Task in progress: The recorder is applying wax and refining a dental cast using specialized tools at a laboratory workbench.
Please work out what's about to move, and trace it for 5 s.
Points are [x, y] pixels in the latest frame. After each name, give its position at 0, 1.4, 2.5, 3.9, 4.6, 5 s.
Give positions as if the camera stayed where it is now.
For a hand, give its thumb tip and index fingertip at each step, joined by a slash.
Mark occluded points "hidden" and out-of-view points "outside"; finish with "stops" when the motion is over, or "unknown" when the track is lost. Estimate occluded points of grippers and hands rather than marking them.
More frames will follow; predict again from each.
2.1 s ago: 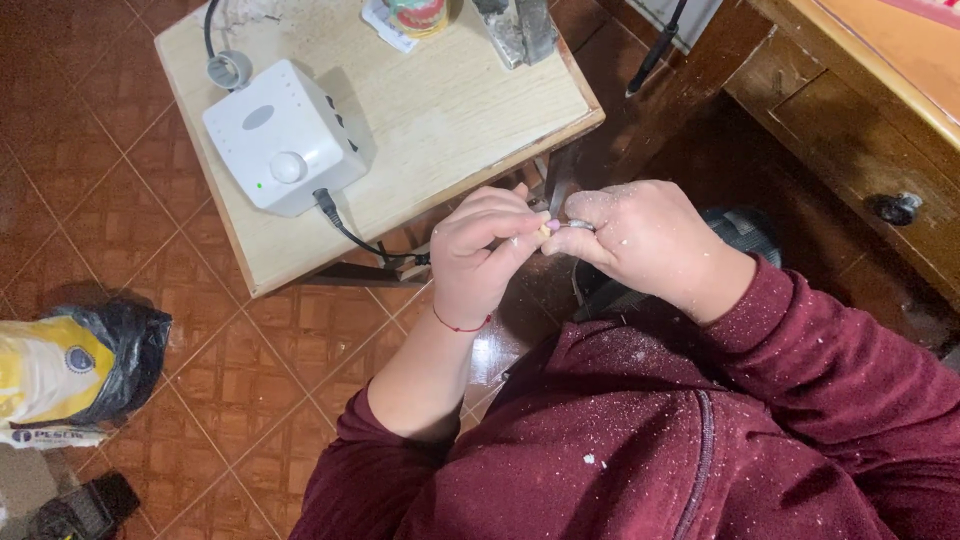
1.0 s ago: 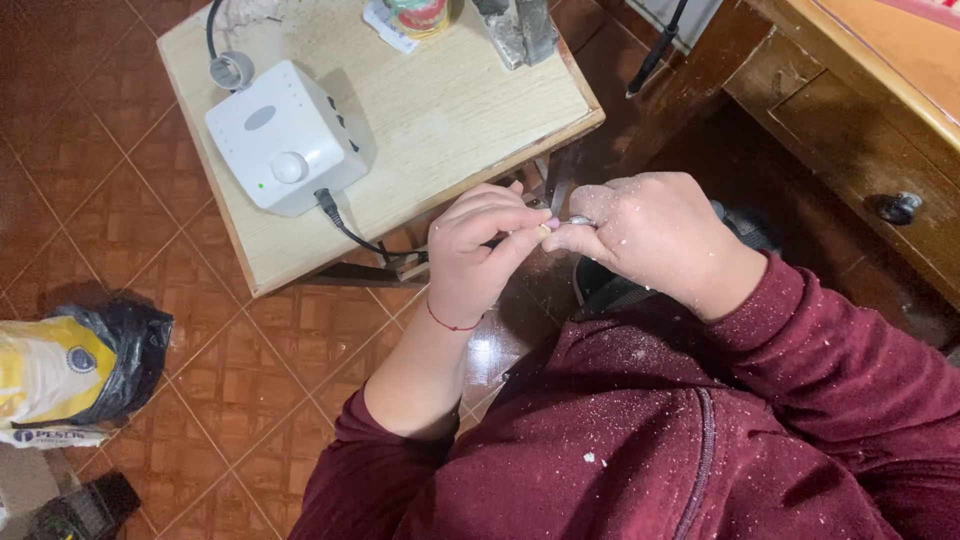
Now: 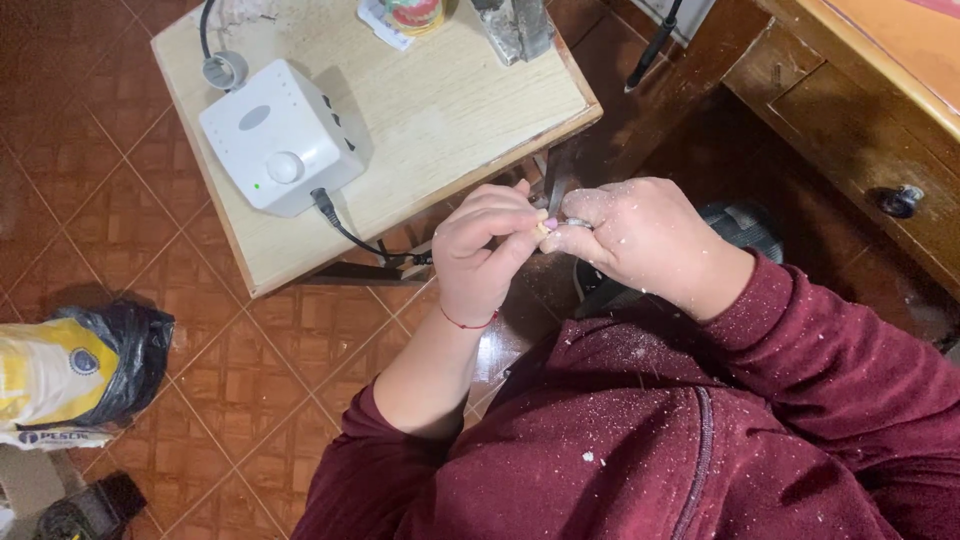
rotary dental handpiece: [576, 224] [574, 226] [645, 203] [734, 175] [421, 144] [351, 120]
left hand: [540, 226]/[539, 219] [539, 226]/[538, 218] [578, 230]/[579, 210] [337, 175]/[351, 176] [439, 183]/[434, 178] [380, 150]/[373, 153]
right hand: [544, 246]/[567, 232] [540, 247]/[557, 238] [571, 219]/[576, 232] [641, 198]/[673, 183] [630, 213]/[640, 174] [685, 213]/[686, 152]

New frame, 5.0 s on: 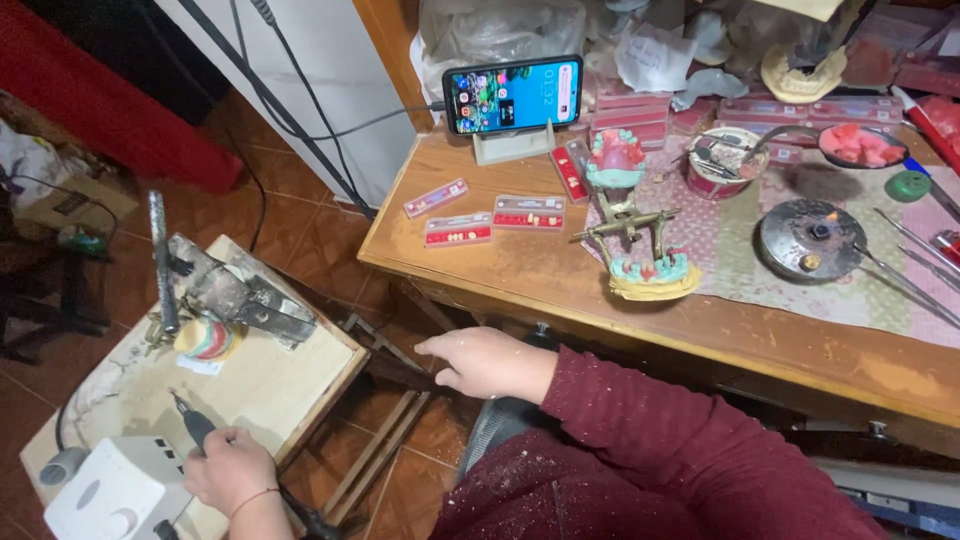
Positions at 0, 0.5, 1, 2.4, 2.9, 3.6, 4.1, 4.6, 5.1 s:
small artificial tooth: hidden hidden [427, 305] hidden hidden [548, 255] stops
brass articulator with dental casts: [629, 225] [629, 225] [629, 225] [661, 225] [715, 236] [714, 319] stops
metal wax spatula: [909, 287] hidden hidden [944, 287] [923, 283] [899, 278] stops
left hand: [244, 433]/[241, 439] [261, 381]/[257, 383] [423, 301]/[420, 299] [632, 218]/[603, 175] [676, 236]/[668, 170] [732, 313]/[749, 255] [724, 312]/[750, 260] stops
right hand: [443, 380]/[420, 344] [406, 385]/[419, 370] [561, 408]/[527, 362] [910, 280]/[897, 267] [936, 280]/[902, 272] [920, 271]/[869, 262] stops

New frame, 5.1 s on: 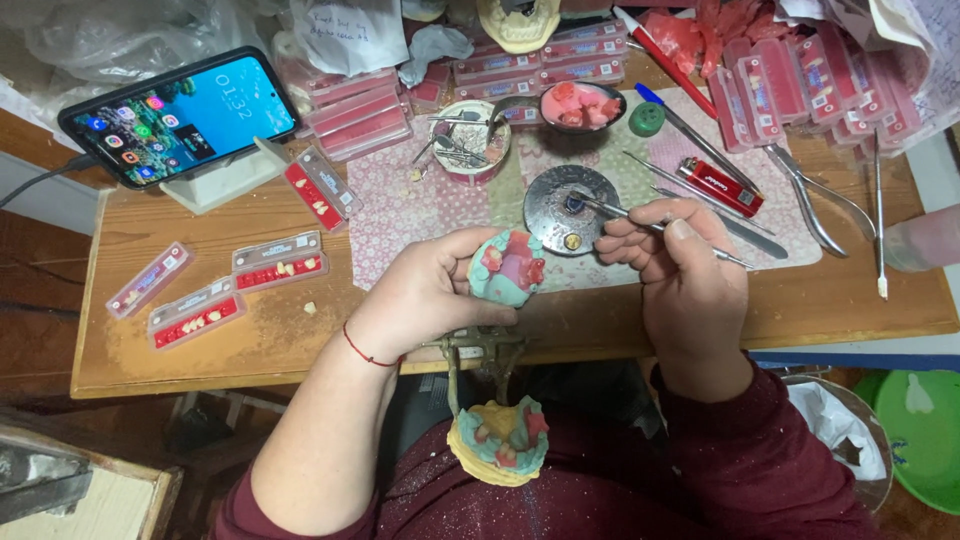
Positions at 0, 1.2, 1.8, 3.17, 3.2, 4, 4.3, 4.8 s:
metal wax spatula: [665, 233] [663, 232] [663, 234] [663, 235] [664, 235] [567, 314] [561, 318] [559, 319]
right hand: [679, 223]/[643, 213] [681, 223]/[645, 213] [682, 226]/[644, 214] [681, 228]/[646, 217] [681, 228]/[646, 217] [577, 328]/[543, 306] [573, 332]/[537, 308] [567, 331]/[535, 311]

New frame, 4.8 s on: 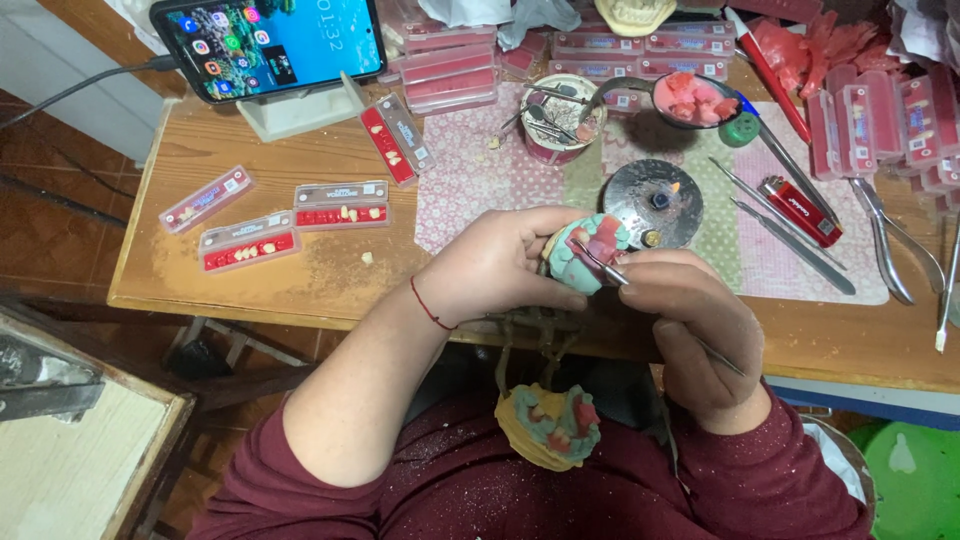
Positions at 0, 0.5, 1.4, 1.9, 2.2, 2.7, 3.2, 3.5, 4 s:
metal wax spatula: [657, 305] [660, 301] [658, 305] [655, 306] [648, 318] [866, 161] [819, 155] [815, 158] [807, 153]
right hand: [662, 318]/[634, 292] [668, 315]/[636, 288] [660, 316]/[635, 291] [652, 320]/[630, 290] [646, 328]/[621, 301] [877, 141]/[833, 129] [844, 147]/[797, 136] [845, 146]/[796, 134] [854, 143]/[792, 133]

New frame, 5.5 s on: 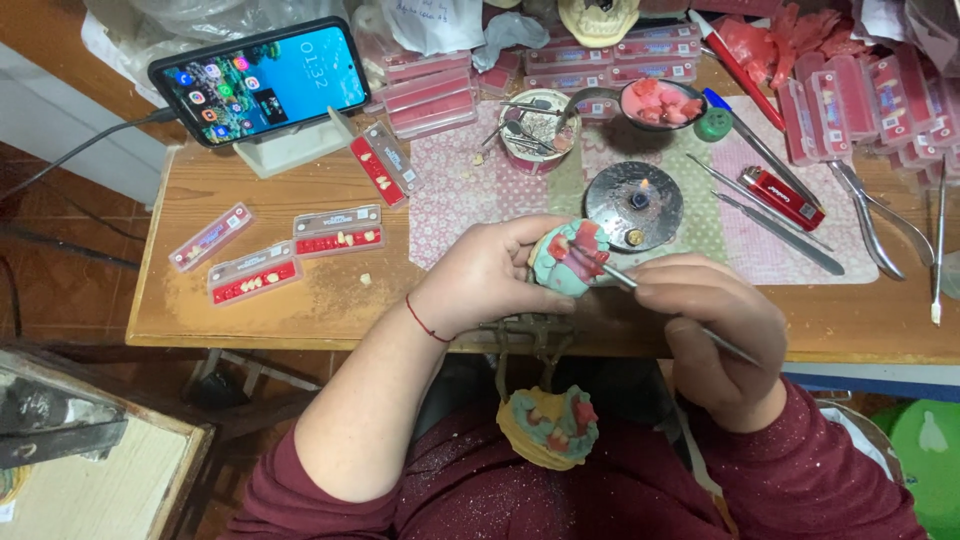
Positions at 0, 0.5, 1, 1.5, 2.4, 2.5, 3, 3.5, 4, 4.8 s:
metal wax spatula: [669, 307] [673, 291] [685, 292] [684, 308] [664, 318] stops
right hand: [672, 316]/[649, 294] [689, 299]/[652, 288] [689, 305]/[658, 288] [667, 301]/[648, 286] [649, 306]/[629, 297] [647, 309]/[629, 299] [654, 309]/[634, 301] [644, 308]/[628, 298] [645, 307]/[627, 296] [648, 300]/[631, 296]

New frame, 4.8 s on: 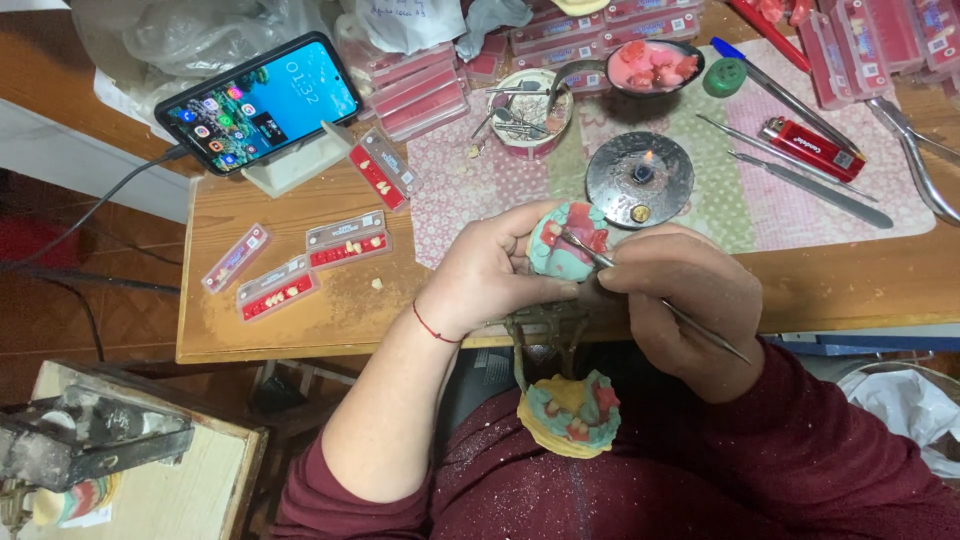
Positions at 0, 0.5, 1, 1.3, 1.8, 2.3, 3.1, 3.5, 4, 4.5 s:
brass articulator with dental casts: [547, 322] [546, 322] [544, 321] [540, 321] [540, 320] [543, 318] [478, 327] [316, 394] [344, 387] [318, 395]
metal wax spatula: [654, 297] [682, 294] [640, 238] [612, 248] [791, 109] [757, 29] [745, 206] [770, 207] stops
left hand: [573, 294]/[582, 213] [570, 291]/[580, 211] [567, 292]/[575, 208] [565, 294]/[577, 210] [566, 291]/[576, 209] [568, 291]/[576, 212] [480, 297]/[456, 205] [292, 370]/[237, 293] [306, 374]/[269, 311] [299, 367]/[239, 322]
right hand: [638, 279]/[616, 278] [656, 272]/[636, 275] [583, 283]/[627, 286] [572, 286]/[599, 281] [699, 140]/[776, 118] [685, 43]/[750, 16] [733, 217]/[744, 202] [531, 408]/[498, 350] [660, 347]/[681, 269] [888, 297]/[929, 285]

